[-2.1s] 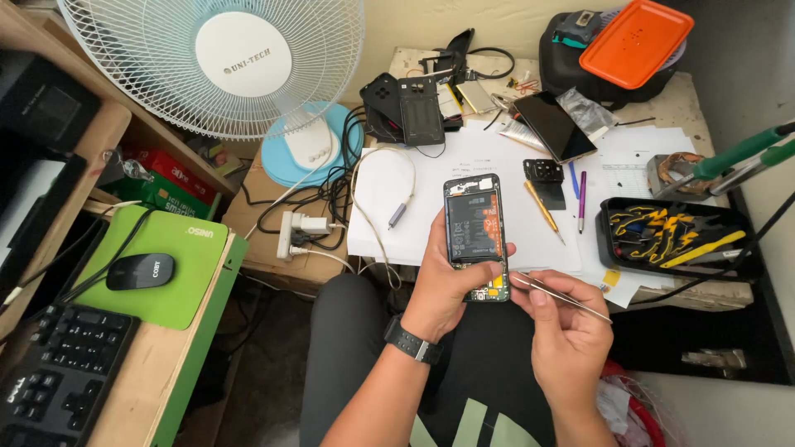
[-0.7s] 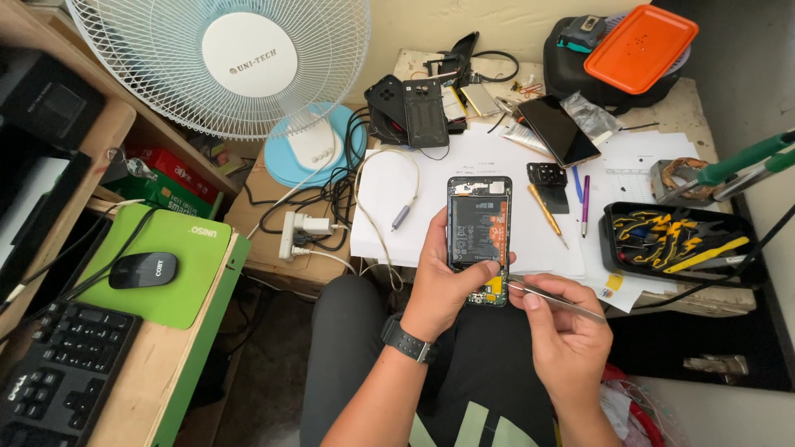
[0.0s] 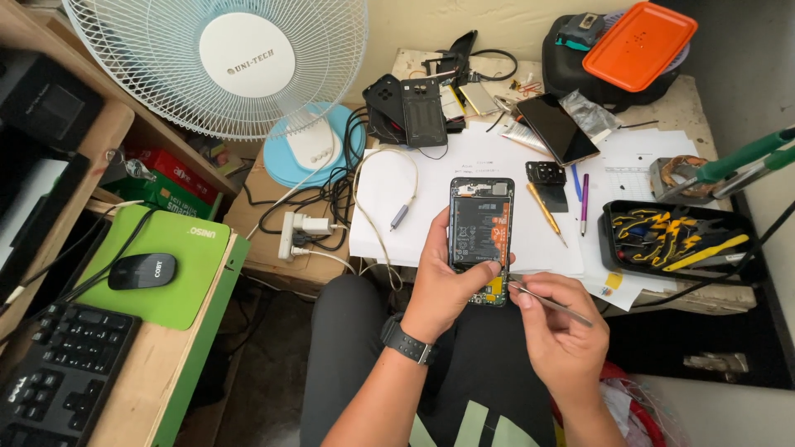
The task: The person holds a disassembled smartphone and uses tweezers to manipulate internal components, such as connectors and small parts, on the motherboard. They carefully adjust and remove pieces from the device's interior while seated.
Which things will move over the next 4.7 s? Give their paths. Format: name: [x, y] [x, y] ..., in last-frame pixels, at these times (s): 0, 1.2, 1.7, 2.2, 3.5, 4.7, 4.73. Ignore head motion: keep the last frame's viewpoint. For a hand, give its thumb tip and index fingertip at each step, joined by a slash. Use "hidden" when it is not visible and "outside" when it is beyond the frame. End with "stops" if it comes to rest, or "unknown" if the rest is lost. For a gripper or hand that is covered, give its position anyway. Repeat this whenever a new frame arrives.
metal tweezers: [551, 304] [549, 307] [543, 313] [536, 314] [543, 312] [551, 308] [551, 308]
left hand: [496, 263]/[474, 207] [494, 261]/[470, 206] [491, 260]/[474, 214] [488, 261]/[479, 219] [492, 264]/[483, 217] [478, 256]/[486, 215] [477, 258]/[486, 216]
right hand: [526, 296]/[529, 288] [518, 299]/[518, 295] [515, 302]/[515, 296] [514, 305]/[509, 301] [517, 306]/[519, 303] [523, 304]/[527, 301] [523, 304]/[528, 301]

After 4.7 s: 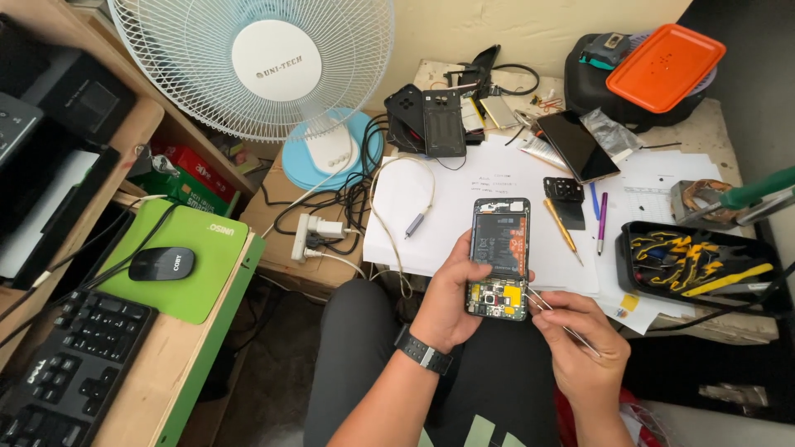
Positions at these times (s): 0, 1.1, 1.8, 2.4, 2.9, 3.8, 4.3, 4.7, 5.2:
opened smartphone with exposed battery and motherboard: [499, 258] [507, 256] [508, 252] [504, 253] [501, 254] [493, 250] [488, 245] [479, 240] [485, 253]
metal tweezers: [564, 325] [574, 322] [574, 321] [573, 319] [571, 319] [565, 314] [561, 314] [588, 296] [561, 288]
left hand: [492, 271]/[502, 229] [492, 306]/[506, 223] [497, 305]/[506, 222] [463, 236]/[510, 221] [466, 239]/[508, 223] [469, 238]/[497, 219] [471, 237]/[489, 216] [465, 237]/[465, 217] [483, 261]/[474, 279]
right hand: [535, 319]/[541, 317] [550, 324]/[558, 319] [549, 325]/[558, 319] [549, 321]/[558, 315] [545, 320]/[554, 316] [539, 315]/[547, 308] [533, 310]/[535, 303] [599, 287]/[585, 291] [544, 268]/[541, 251]

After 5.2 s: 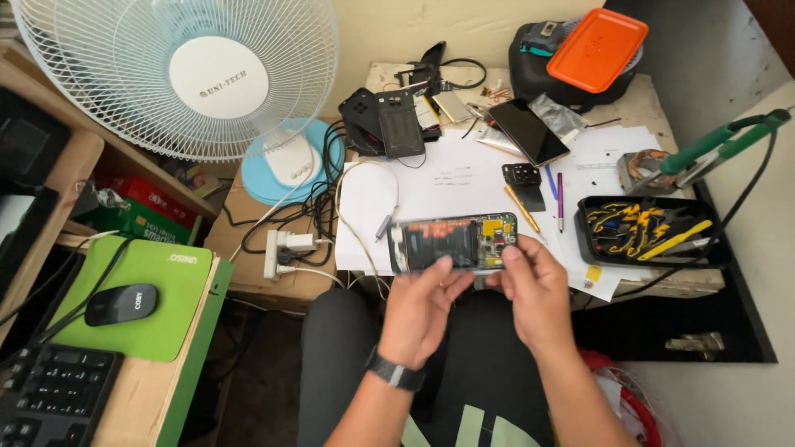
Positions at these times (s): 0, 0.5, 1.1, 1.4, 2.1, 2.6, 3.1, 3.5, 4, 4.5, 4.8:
opened smartphone with exposed battery and motherboard: [455, 245] [465, 330] [456, 314] stops
metal tweezers: [530, 268] [500, 264] [515, 310] [523, 335] [527, 328] [526, 320] [549, 290] [545, 280] [531, 286] [531, 287] [533, 280]
left hand: [453, 252]/[446, 271] [460, 316]/[447, 339] [462, 294]/[449, 313] [469, 303]/[475, 291] [455, 293]/[465, 305] [447, 287]/[448, 310] [458, 298]/[470, 287] [462, 302]/[472, 288] [463, 304]/[474, 289] [458, 296]/[462, 278] [462, 297]/[467, 281]
right hand: [512, 251]/[508, 235] [473, 270]/[461, 272] [502, 301]/[497, 294] [489, 304]/[486, 291] [490, 301]/[491, 295] [494, 298]/[493, 286] [544, 285]/[525, 274] [529, 288]/[529, 272] [503, 292]/[516, 281] [508, 295]/[519, 286] [510, 289]/[522, 276]

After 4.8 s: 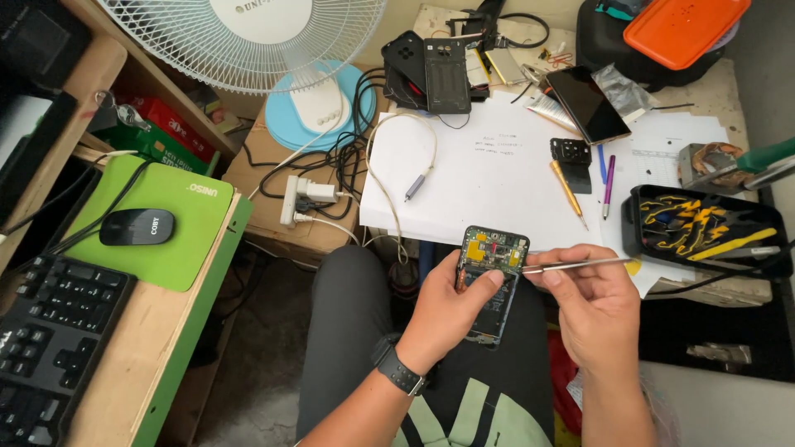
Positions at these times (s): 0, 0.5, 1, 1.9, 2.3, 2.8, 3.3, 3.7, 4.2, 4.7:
metal tweezers: [575, 264] [564, 261] [564, 271] [571, 286] [569, 290] [566, 294] [576, 277] [596, 295] [568, 325] [563, 324]
left hand: [497, 272]/[501, 256] [494, 268]/[499, 254] [514, 281]/[497, 253] [520, 288]/[500, 259] [521, 287]/[503, 260] [529, 296]/[510, 262] [516, 287]/[499, 266] stops
right hand: [548, 271]/[563, 259] [536, 271]/[544, 258] [539, 283]/[545, 273] [555, 290]/[537, 274] [532, 293]/[519, 280] [541, 294]/[531, 291] [588, 279]/[554, 267] [566, 297]/[583, 288] [541, 308]/[555, 310] [540, 310]/[541, 308]

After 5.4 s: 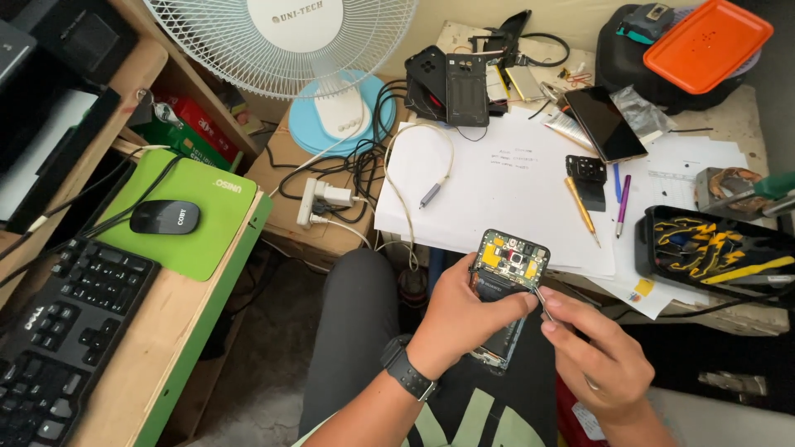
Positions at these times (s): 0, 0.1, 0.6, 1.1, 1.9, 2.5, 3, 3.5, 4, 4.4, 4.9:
metal tweezers: [563, 335] [562, 334] [553, 329] [552, 328] [552, 317] [597, 310] [594, 319] [578, 317] [582, 301] [608, 307] [605, 313]
right hand: [552, 323]/[548, 321] [553, 323]/[546, 321] [548, 318]/[538, 315] [542, 316]/[537, 311] [544, 311]/[542, 308] [567, 302]/[579, 299] [559, 309]/[571, 304] [553, 307]/[558, 301] [549, 297]/[560, 291] [572, 300]/[585, 294] [567, 311]/[582, 303]

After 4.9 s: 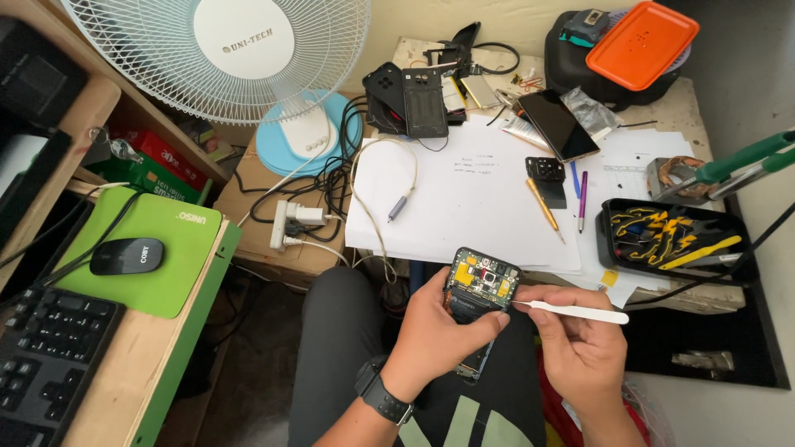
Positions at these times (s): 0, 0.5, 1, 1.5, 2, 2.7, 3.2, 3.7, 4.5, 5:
metal tweezers: [571, 310] [556, 325] [564, 316] [571, 317] [571, 320] [569, 322] [569, 324] [566, 319] [564, 312] [563, 312]
right hand: [536, 312]/[549, 303] [525, 319]/[527, 308] [529, 316]/[538, 310] [536, 316]/[547, 311] [535, 320]/[545, 314] [537, 321]/[547, 315] [536, 325]/[547, 316] [535, 321]/[545, 314] [537, 314]/[545, 307] [534, 315]/[543, 307]

